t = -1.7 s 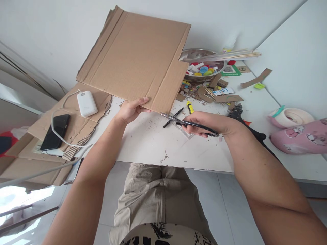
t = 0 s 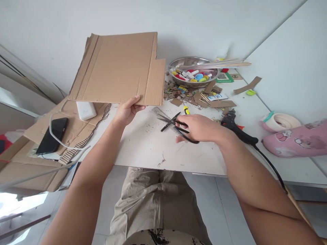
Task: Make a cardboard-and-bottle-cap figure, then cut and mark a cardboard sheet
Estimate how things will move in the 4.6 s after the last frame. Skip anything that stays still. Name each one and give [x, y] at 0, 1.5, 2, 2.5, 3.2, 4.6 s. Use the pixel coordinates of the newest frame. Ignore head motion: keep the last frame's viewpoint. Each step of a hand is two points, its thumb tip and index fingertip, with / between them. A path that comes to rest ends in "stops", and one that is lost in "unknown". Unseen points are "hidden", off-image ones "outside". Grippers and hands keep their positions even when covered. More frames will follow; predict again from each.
large notched cardboard sheet: [119, 69] [122, 80] [160, 57] [154, 111] [147, 177] [142, 168]
black scissors: [176, 125] hidden hidden hidden [214, 99] [214, 99]
left hand: [140, 95]/[138, 97] [153, 98]/[150, 107] [191, 205]/[201, 196] [142, 166]/[155, 151] [127, 135]/[129, 135] [124, 125]/[124, 129]

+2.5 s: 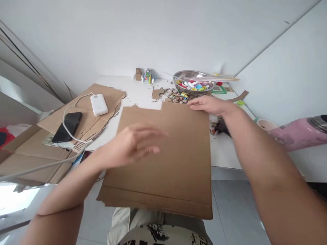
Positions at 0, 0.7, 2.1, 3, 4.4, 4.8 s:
large notched cardboard sheet: [163, 110] [152, 170] [148, 163] [154, 166] stops
clear plastic ruler: [179, 124] [179, 124] hidden [158, 109] [161, 109] [166, 109]
black marker pen: hidden hidden hidden [171, 121] [172, 120] [180, 116]
left hand: [157, 148]/[167, 140] [137, 130]/[137, 132] [134, 122]/[132, 127] [144, 122]/[149, 121] [145, 125]/[151, 121] [144, 125]/[150, 122]

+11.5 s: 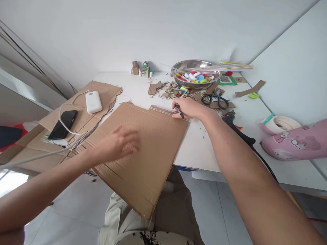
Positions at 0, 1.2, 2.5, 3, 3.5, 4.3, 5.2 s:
large notched cardboard sheet: [139, 150] [124, 127] [123, 122] stops
black marker pen: [179, 111] [194, 105] [181, 118] stops
left hand: [135, 148]/[138, 145] [133, 85]/[129, 87] [152, 127]/[158, 119] [156, 132]/[159, 120] stops
right hand: [174, 117]/[172, 111] [177, 112]/[180, 105] [171, 118]/[168, 115] stops

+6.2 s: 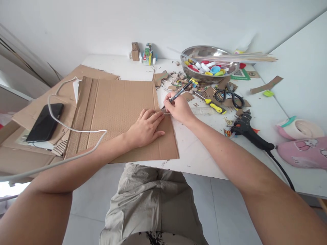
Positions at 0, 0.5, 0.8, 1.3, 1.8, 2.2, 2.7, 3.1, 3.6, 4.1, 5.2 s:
clear plastic ruler: [190, 112] [192, 112] [193, 111] [175, 111] [176, 125] [158, 134] stops
black marker pen: [178, 94] [174, 95] [174, 95] [184, 101] [181, 109] [175, 113] [182, 123] stops
left hand: [164, 132]/[164, 117] [163, 132]/[165, 117] [163, 132]/[164, 117] [161, 130]/[163, 118] [163, 132]/[159, 109] [160, 125]/[160, 113] [157, 128]/[159, 116] [155, 129]/[157, 116] [156, 129]/[164, 119] [160, 132]/[160, 115] [159, 131]/[160, 116]
right hand: [161, 101]/[162, 104] [159, 103]/[161, 104] [159, 103]/[162, 104] [169, 103]/[171, 102] [170, 115]/[171, 108] [156, 118]/[166, 112] [166, 134]/[169, 119] [166, 134]/[169, 120] stops

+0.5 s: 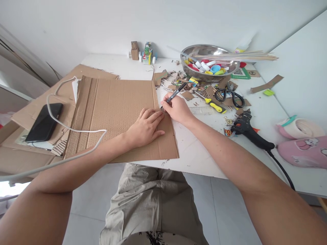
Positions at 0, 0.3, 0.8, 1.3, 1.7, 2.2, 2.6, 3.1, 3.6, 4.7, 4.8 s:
clear plastic ruler: [192, 111] [193, 111] [175, 110] [176, 124] [158, 133] stops
black marker pen: [174, 95] [174, 95] [184, 100] [181, 109] [175, 112] [182, 123] stops
left hand: [163, 131]/[164, 116] [163, 131]/[164, 116] [161, 130]/[163, 117] [163, 132]/[159, 108] [159, 125]/[159, 112] [156, 128]/[158, 115] [155, 128]/[157, 116] [156, 129]/[164, 118] [159, 131]/[160, 114] stops
right hand: [159, 102]/[161, 103] [159, 103]/[162, 104] [168, 102]/[171, 102] [170, 114]/[171, 108] [156, 117]/[166, 111] [166, 133]/[169, 118] stops

